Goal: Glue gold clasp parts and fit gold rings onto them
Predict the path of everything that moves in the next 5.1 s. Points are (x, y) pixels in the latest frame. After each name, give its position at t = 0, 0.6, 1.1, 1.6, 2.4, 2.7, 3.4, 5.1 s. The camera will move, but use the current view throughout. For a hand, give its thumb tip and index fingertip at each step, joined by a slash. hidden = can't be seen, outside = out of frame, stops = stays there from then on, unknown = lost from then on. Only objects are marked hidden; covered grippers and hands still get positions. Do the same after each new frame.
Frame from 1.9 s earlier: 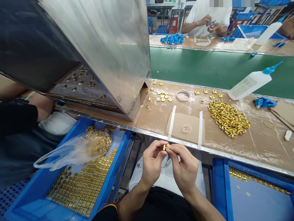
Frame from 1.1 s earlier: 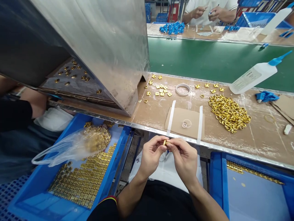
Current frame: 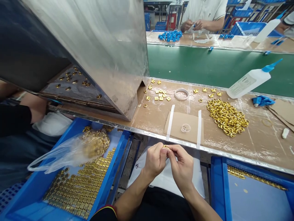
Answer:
square gold clasp base: (164, 146) (164, 147) (151, 146) (150, 146) (156, 152) (156, 152) (151, 151) (109, 168)
small gold ring: (166, 147) (166, 149) (173, 149) (171, 151) (171, 152) (170, 153) (172, 145) (168, 113)
left hand: (165, 147)/(164, 157) (162, 143)/(164, 157) (151, 140)/(158, 144) (150, 141)/(156, 142) (156, 146)/(160, 144) (156, 147)/(160, 145) (150, 149)/(153, 143) (105, 170)/(111, 161)
right hand: (168, 148)/(164, 149) (168, 147)/(165, 150) (174, 144)/(171, 147) (169, 148)/(167, 149) (169, 148)/(164, 149) (167, 149)/(163, 150) (169, 141)/(167, 143) (85, 107)/(88, 104)

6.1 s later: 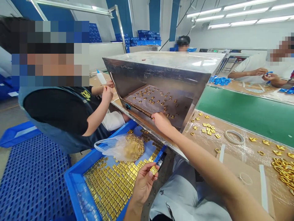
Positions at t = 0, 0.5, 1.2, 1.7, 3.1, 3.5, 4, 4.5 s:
square gold clasp base: (154, 169) (184, 173) (225, 179) (226, 175) (227, 179) (225, 178) (219, 181) (220, 183)
small gold ring: hidden (203, 170) (241, 184) (239, 180) (229, 180) (225, 180) (222, 182) (224, 183)
left hand: (152, 172)/(153, 164) (184, 175)/(183, 166) (226, 182)/(222, 176) (228, 178)/(223, 172) (234, 186)/(227, 178) (226, 181)/(223, 177) (227, 183)/(217, 185) (225, 179)/(215, 187)
right hand: (150, 120)/(149, 122) (204, 168)/(200, 165) (243, 180)/(237, 180) (238, 181)/(234, 177) (231, 181)/(230, 185) (226, 182)/(225, 181) (224, 182)/(222, 182) (226, 186)/(224, 178)

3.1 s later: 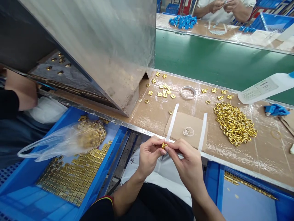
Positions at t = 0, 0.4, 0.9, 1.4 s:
square gold clasp base: (163, 145) (159, 147) (156, 149) (156, 152)
small gold ring: (165, 145) (161, 147) (158, 150) (159, 151)
left hand: (167, 151)/(165, 143) (158, 151)/(159, 145) (158, 153)/(158, 151) (155, 150)/(155, 154)
right hand: (167, 146)/(165, 150) (162, 148)/(159, 149) (161, 149)/(157, 150) (162, 152)/(158, 147)

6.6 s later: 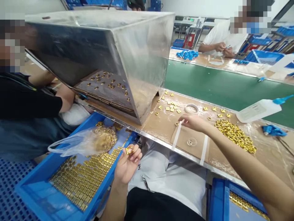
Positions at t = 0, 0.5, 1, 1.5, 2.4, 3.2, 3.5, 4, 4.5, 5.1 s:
square gold clasp base: (127, 151) (115, 154) (87, 160) (83, 150) (147, 152) (165, 162) (165, 159) (170, 162) (170, 168) (168, 171)
small gold ring: (130, 150) (118, 153) (88, 158) (85, 149) (149, 153) (170, 164) (170, 158) (174, 162) (172, 168) (169, 171)
left hand: (127, 145)/(129, 153) (113, 145)/(118, 156) (78, 158)/(94, 160) (71, 149)/(90, 153) (143, 154)/(151, 155) (167, 162)/(170, 163) (168, 157)/(166, 164) (173, 160)/(174, 164) (173, 169)/(174, 171) (173, 171)/(173, 177)
right hand: (183, 123)/(179, 123) (172, 125)/(170, 128) unknown

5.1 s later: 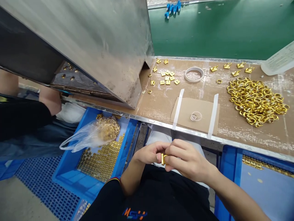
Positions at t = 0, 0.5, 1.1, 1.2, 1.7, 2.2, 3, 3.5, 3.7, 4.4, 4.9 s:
square gold clasp base: (163, 159) (164, 164) (164, 163) (164, 164) (165, 163) (165, 161) (165, 158) (172, 148) (173, 147) (172, 139) (171, 136)
small gold ring: (165, 159) (166, 164) (166, 164) (166, 164) hidden hidden hidden hidden hidden (175, 139) (174, 136)
left hand: (166, 162)/(172, 162) (165, 165)/(163, 172) (166, 164)/(167, 172) (166, 163)/(165, 173) (165, 164)/(168, 171) (165, 160)/(176, 164) (165, 158)/(173, 162) (174, 150)/(173, 145) (173, 147)/(173, 144) (178, 144)/(176, 139) (174, 139)/(176, 134)
right hand: (164, 164)/(164, 165) (164, 168)/(166, 169) (164, 165)/(166, 171) (165, 166)/(167, 172) (164, 167)/(167, 172) (165, 161)/(167, 170) (164, 160)/(167, 167) (171, 153)/(176, 155) (173, 150)/(176, 153) (179, 142)/(178, 145) (181, 142)/(175, 139)

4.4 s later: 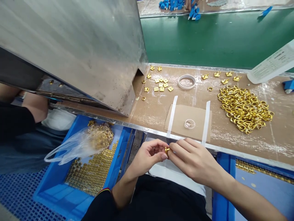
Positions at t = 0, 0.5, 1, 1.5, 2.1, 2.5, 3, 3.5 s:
square gold clasp base: (166, 150) (164, 147) (162, 148) (159, 154) (156, 157) (153, 155) (153, 148) (154, 148)
small gold ring: (168, 150) (167, 147) (165, 148) (162, 153) (159, 157) (156, 154) (156, 147) (157, 147)
left hand: (171, 156)/(170, 149) (167, 151)/(169, 144) (162, 149)/(166, 147) (158, 157)/(161, 153) (159, 162)/(155, 158) (154, 159)/(153, 155) (151, 144)/(156, 151) (152, 146)/(158, 150)
right hand: (173, 154)/(172, 156) (174, 155)/(169, 150) (169, 154)/(164, 144) (165, 157)/(157, 149) (162, 157)/(158, 157) (159, 152)/(155, 152) (160, 148)/(156, 145) (160, 148)/(156, 147)

